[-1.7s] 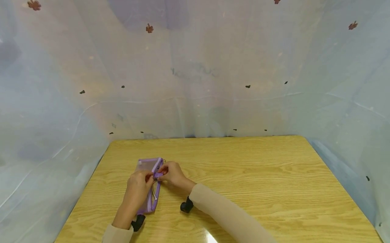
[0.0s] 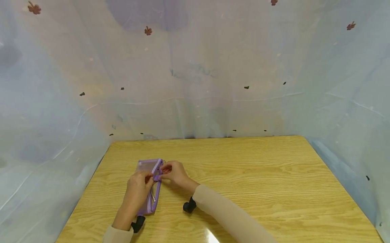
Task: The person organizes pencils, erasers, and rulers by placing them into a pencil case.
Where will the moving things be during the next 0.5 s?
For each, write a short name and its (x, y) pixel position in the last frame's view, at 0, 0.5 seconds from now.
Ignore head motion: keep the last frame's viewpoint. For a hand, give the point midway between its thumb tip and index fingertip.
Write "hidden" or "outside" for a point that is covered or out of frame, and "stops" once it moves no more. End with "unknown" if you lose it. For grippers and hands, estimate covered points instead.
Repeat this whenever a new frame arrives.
right hand: (157, 174) (168, 169)

